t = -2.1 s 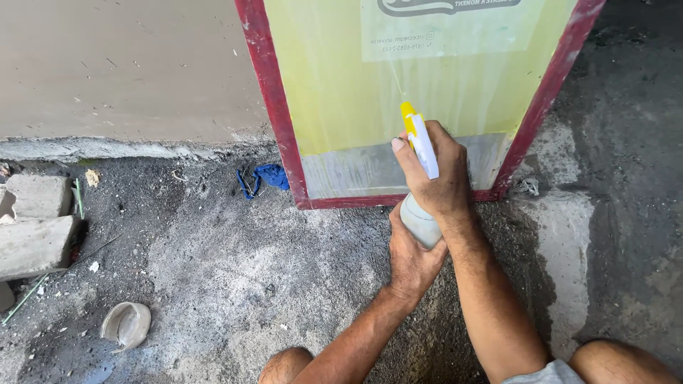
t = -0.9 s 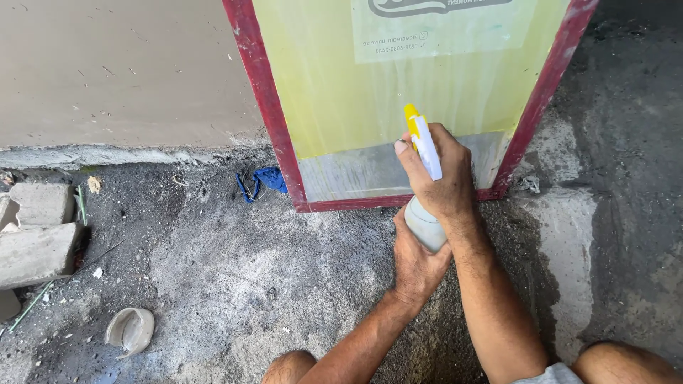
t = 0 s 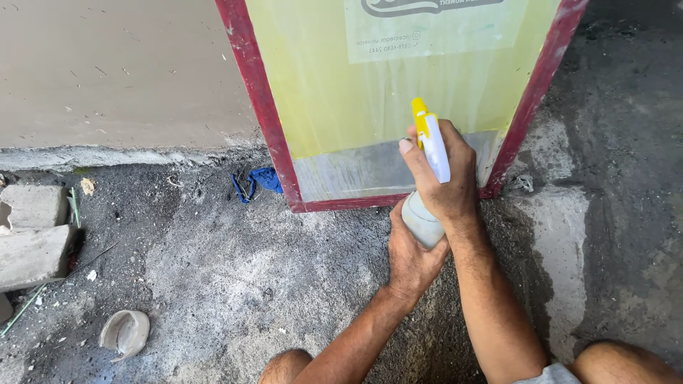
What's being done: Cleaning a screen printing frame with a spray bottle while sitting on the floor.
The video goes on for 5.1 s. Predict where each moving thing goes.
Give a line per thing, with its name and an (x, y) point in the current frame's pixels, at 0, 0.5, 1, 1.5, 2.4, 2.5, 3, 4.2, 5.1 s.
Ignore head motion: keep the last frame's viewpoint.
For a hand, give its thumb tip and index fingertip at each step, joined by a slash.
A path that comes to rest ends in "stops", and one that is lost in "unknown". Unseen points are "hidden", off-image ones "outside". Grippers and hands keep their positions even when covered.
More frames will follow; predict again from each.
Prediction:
right hand: (405, 143)/(413, 133) (405, 142)/(415, 132) (407, 145)/(416, 135) (415, 140)/(426, 137) (416, 141)/(426, 135) (416, 141)/(425, 136) (420, 139)/(428, 135) (420, 142)/(429, 132) (414, 141)/(424, 133)

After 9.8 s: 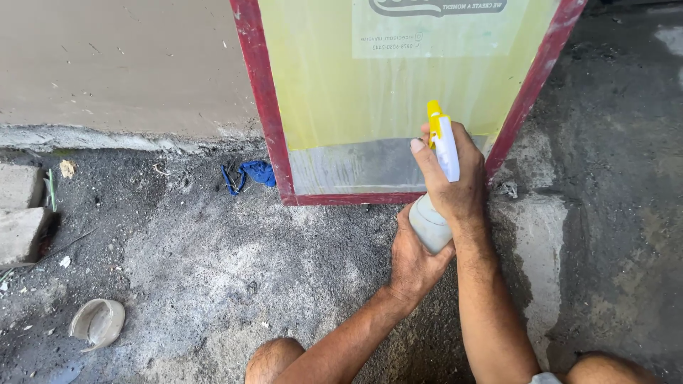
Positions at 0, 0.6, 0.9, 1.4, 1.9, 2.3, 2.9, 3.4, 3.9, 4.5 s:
white spray bottle with yellow nozzle: (435, 194) (431, 196) (428, 197) (425, 197) (424, 198) (445, 203) (453, 201) (465, 183) (462, 108) (465, 101)
left hand: (460, 238)/(415, 201) (459, 238)/(413, 202) (460, 237)/(411, 202) (457, 237)/(409, 202) (459, 237)/(408, 201) (464, 246)/(423, 204) (467, 244)/(424, 202) (472, 233)/(421, 181) (455, 168)/(411, 124) (459, 158)/(419, 118)
right hand: (417, 141)/(427, 133) (412, 145)/(422, 136) (406, 149)/(415, 139) (405, 150)/(412, 139) (404, 151)/(411, 140) (433, 153)/(456, 125) (440, 159)/(466, 107) (466, 129)/(493, 79) (479, 16)/outside (479, 5)/outside

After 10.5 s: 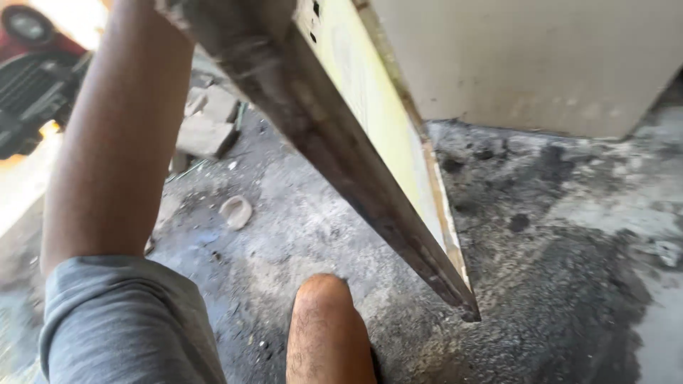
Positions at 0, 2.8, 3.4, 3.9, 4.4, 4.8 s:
white spray bottle with yellow nozzle: hidden (148, 376) (148, 376) (178, 355) outside (309, 295)
wooden screen printing frame with yellow mesh: hidden (425, 131) (437, 131) (368, 146) stops

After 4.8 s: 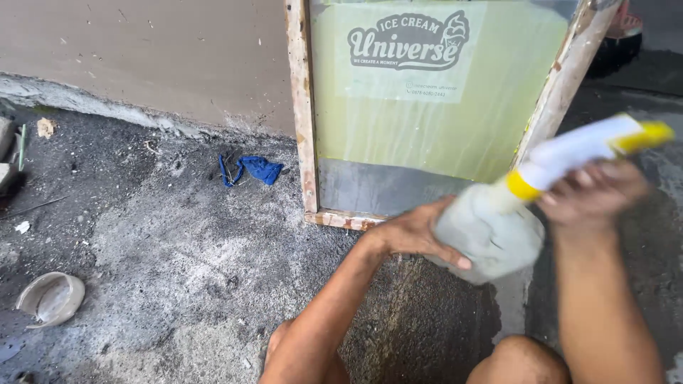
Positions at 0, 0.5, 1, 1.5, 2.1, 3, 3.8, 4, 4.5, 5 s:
white spray bottle with yellow nozzle: (507, 208) (422, 157) (421, 141) (413, 139) (414, 139) (415, 138) (415, 135) stops
left hand: (463, 271)/(468, 203) (433, 198)/(389, 178) (425, 190)/(391, 156) (430, 185)/(392, 154) (432, 183)/(393, 153) (435, 182)/(395, 152) stops
right hand: (606, 174)/(600, 186) (442, 134)/(419, 77) (428, 76)/(432, 65) (419, 74)/(423, 69) (419, 69)/(422, 70) (420, 66)/(422, 72) stops

